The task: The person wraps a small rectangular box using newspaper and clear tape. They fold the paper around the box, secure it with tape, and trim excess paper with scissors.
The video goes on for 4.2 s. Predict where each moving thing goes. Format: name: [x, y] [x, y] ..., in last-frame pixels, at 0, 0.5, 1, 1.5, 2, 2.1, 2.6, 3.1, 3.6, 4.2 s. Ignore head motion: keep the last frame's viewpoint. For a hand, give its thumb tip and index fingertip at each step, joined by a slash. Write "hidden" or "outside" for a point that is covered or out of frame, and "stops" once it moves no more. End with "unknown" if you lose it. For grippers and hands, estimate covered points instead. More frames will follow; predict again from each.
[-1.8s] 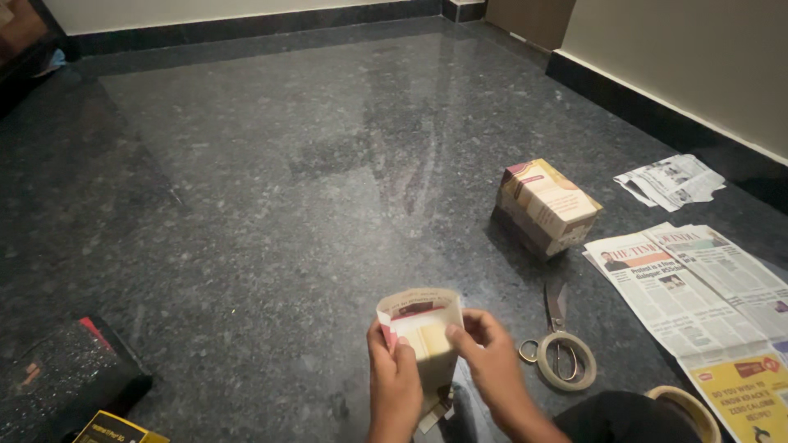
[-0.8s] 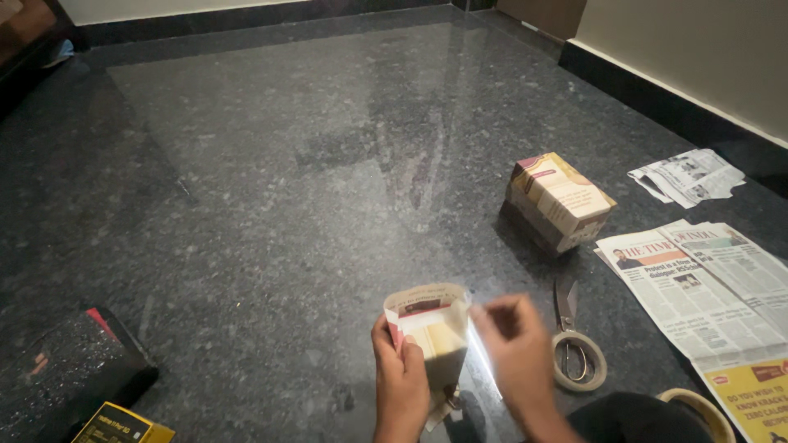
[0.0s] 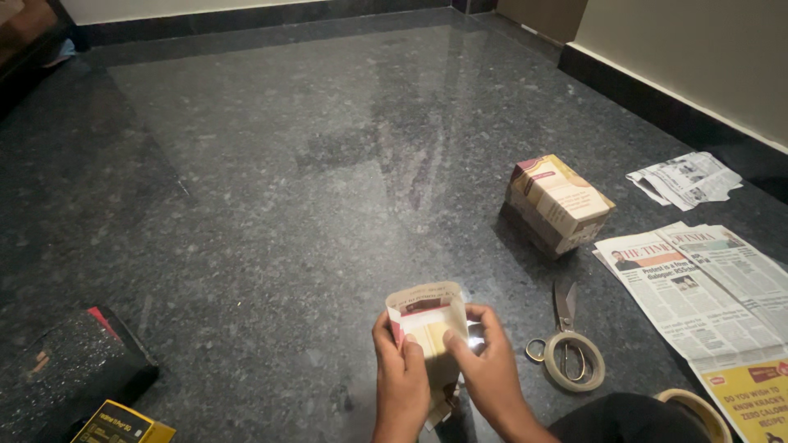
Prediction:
small red box partly wrapped in newspaper: [432, 348] [431, 346] [433, 348] [432, 348] [425, 335] stops
left hand: [406, 340]/[389, 310] [406, 338]/[385, 310] [417, 342]/[368, 322] [417, 330]/[388, 318] [458, 360]/[444, 324] [465, 362]/[444, 321] [469, 352]/[449, 317] [464, 354]/[449, 318] [458, 357]/[445, 316] [457, 354]/[445, 313]
right hand: [448, 335]/[455, 313] [453, 344]/[458, 305] [457, 327]/[456, 302] [452, 320]/[448, 307] [457, 324]/[454, 309] [466, 333]/[459, 315] [472, 350]/[463, 319] [463, 321]/[464, 317] [457, 304]/[466, 305] [462, 317]/[474, 320]

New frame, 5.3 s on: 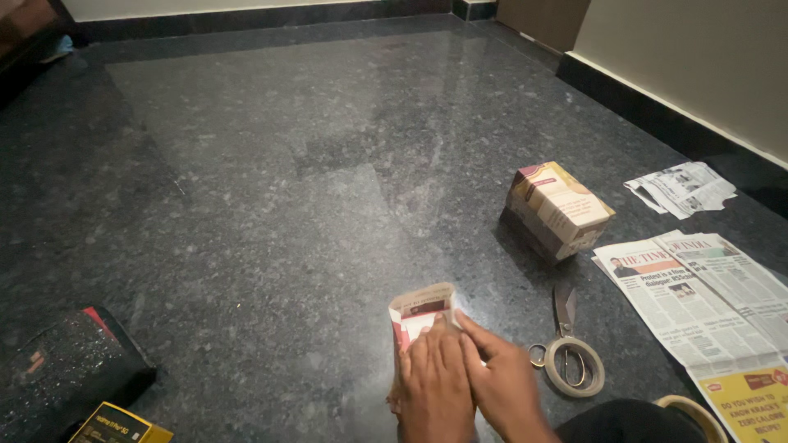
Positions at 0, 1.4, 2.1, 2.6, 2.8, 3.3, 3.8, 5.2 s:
small red box partly wrapped in newspaper: [425, 336] [423, 338] [425, 343] [423, 338] [431, 342] [425, 353] stops
left hand: [460, 352]/[449, 334] [467, 359]/[445, 324] [465, 361]/[442, 326] [466, 358]/[452, 334] [444, 353]/[428, 325] [408, 340]/[388, 317] [421, 319]/[401, 310] [419, 319]/[389, 313]
right hand: [463, 342]/[463, 320] [488, 366]/[464, 334] [484, 368]/[463, 342] [479, 359]/[460, 334] [463, 354]/[452, 329] [457, 373]/[437, 332] [457, 360]/[445, 320] [442, 350]/[433, 322]

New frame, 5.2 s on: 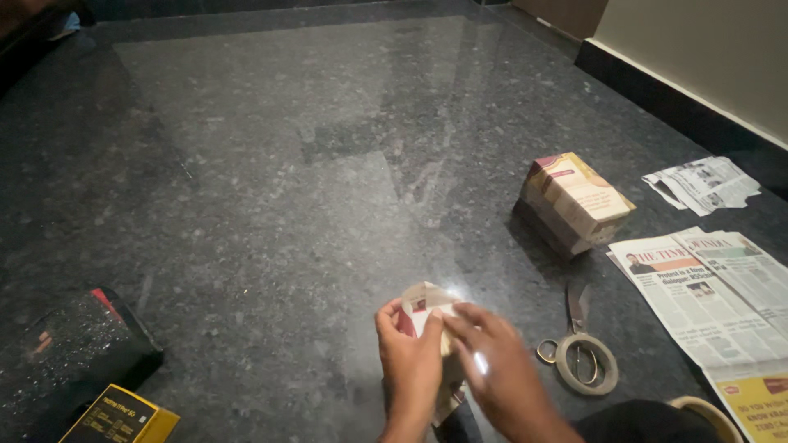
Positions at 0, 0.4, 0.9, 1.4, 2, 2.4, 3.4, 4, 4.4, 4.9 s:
small red box partly wrapped in newspaper: [436, 346] [435, 351] [443, 350] [443, 352] [439, 355] [433, 359] [432, 360] [439, 364] [444, 365] [446, 370]
left hand: [433, 315]/[401, 308] [421, 343]/[403, 340] [435, 338]/[425, 340] [443, 352]/[431, 322] [419, 329]/[419, 301] [424, 312]/[444, 293] [431, 313]/[428, 300] [432, 318]/[435, 305] [443, 337]/[444, 309] [441, 351]/[447, 319]
right hand: [456, 349]/[447, 319] [444, 358]/[445, 321] [447, 358]/[448, 323] [451, 357]/[447, 320] [454, 369]/[440, 322] [452, 370]/[438, 323] [454, 371]/[442, 324] [453, 359]/[445, 328] [454, 360]/[465, 317] [455, 362]/[448, 327]

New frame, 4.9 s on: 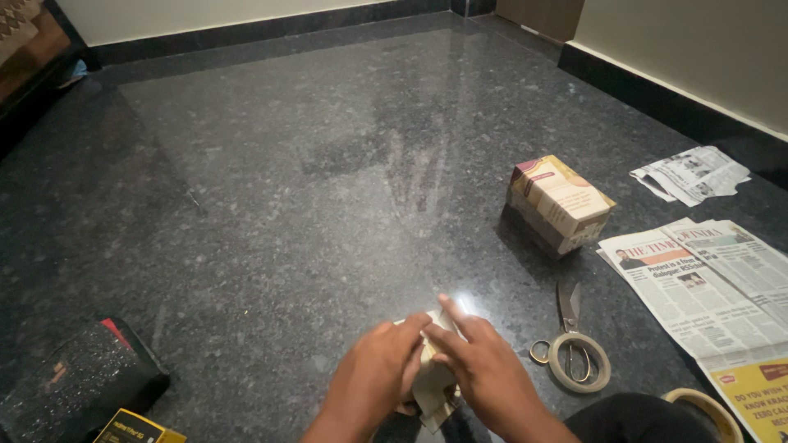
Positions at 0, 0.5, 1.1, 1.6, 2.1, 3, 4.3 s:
left hand: [420, 351]/[425, 320] [421, 369]/[414, 322] [420, 365]/[413, 344] [415, 364]/[421, 342] [416, 364]/[419, 351] [416, 385]/[410, 333] [413, 374]/[405, 349]
right hand: [437, 362]/[429, 328] [440, 357]/[427, 333] [440, 369]/[429, 345] [435, 365]/[432, 340] [438, 363]/[433, 311] [431, 369]/[427, 340] [433, 370]/[426, 339]

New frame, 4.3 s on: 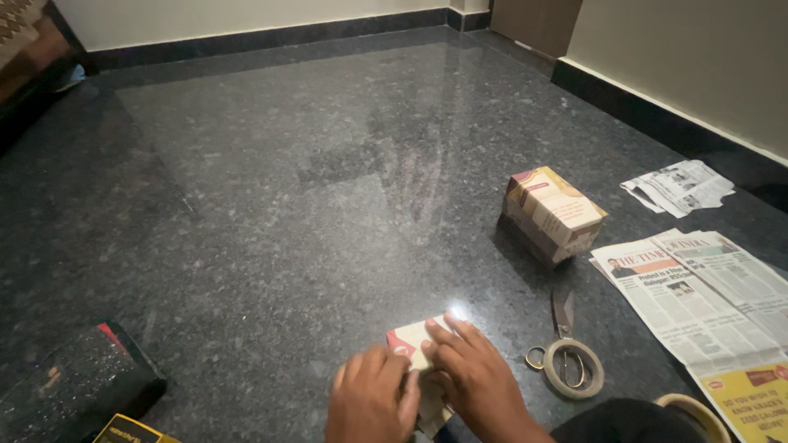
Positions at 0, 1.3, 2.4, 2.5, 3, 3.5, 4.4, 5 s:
small red box partly wrapped in newspaper: [424, 369] [422, 358] [437, 361] [436, 362] [438, 361] [421, 372] [445, 317] [428, 344]
left hand: [415, 381]/[407, 356] [456, 363]/[447, 335] [446, 374]/[418, 312] [447, 374]/[421, 313] [444, 372]/[444, 332] [460, 377]/[450, 340] [413, 363]/[386, 336] [425, 393]/[382, 351]
right hand: [435, 377]/[429, 346] [475, 377]/[467, 344] [475, 390]/[465, 349] [473, 390]/[466, 355] [465, 392]/[464, 347] [449, 347]/[435, 330] [429, 355]/[424, 332] [420, 386]/[431, 333]

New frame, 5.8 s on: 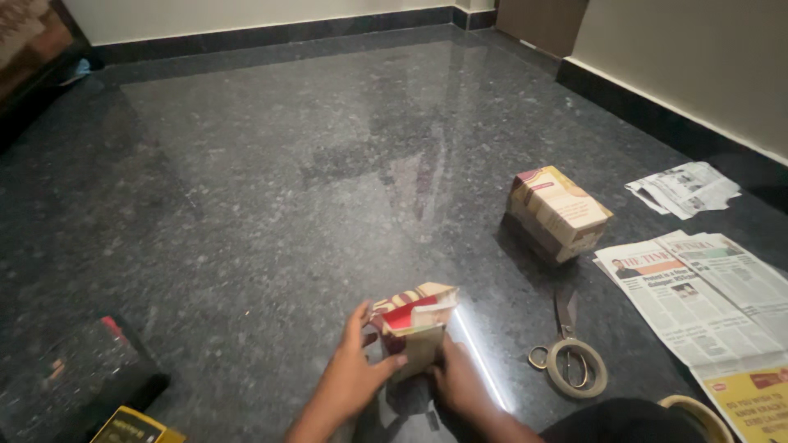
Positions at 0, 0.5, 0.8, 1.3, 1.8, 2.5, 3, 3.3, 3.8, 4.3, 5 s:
small red box partly wrapped in newspaper: [414, 330] [410, 329] [408, 330] [412, 328] [402, 319] [393, 318] [397, 318] [401, 318] stops
left hand: [402, 360]/[363, 301] [410, 339]/[375, 293] [390, 314]/[376, 289] [393, 296]/[397, 287] [388, 280]/[386, 276] [376, 288]/[376, 278] [378, 281]/[379, 265] [374, 285]/[380, 269] [384, 355]/[351, 279] [404, 320]/[388, 304] [412, 319]/[395, 299]
right hand: [434, 371]/[429, 337] [417, 364]/[420, 317] [421, 361]/[422, 313] [414, 357]/[417, 321] [422, 328]/[436, 284] [415, 280]/[428, 278] [419, 284]/[434, 270] [426, 284]/[432, 270] [433, 337]/[435, 282] [440, 306]/[437, 281] [426, 309]/[418, 289]

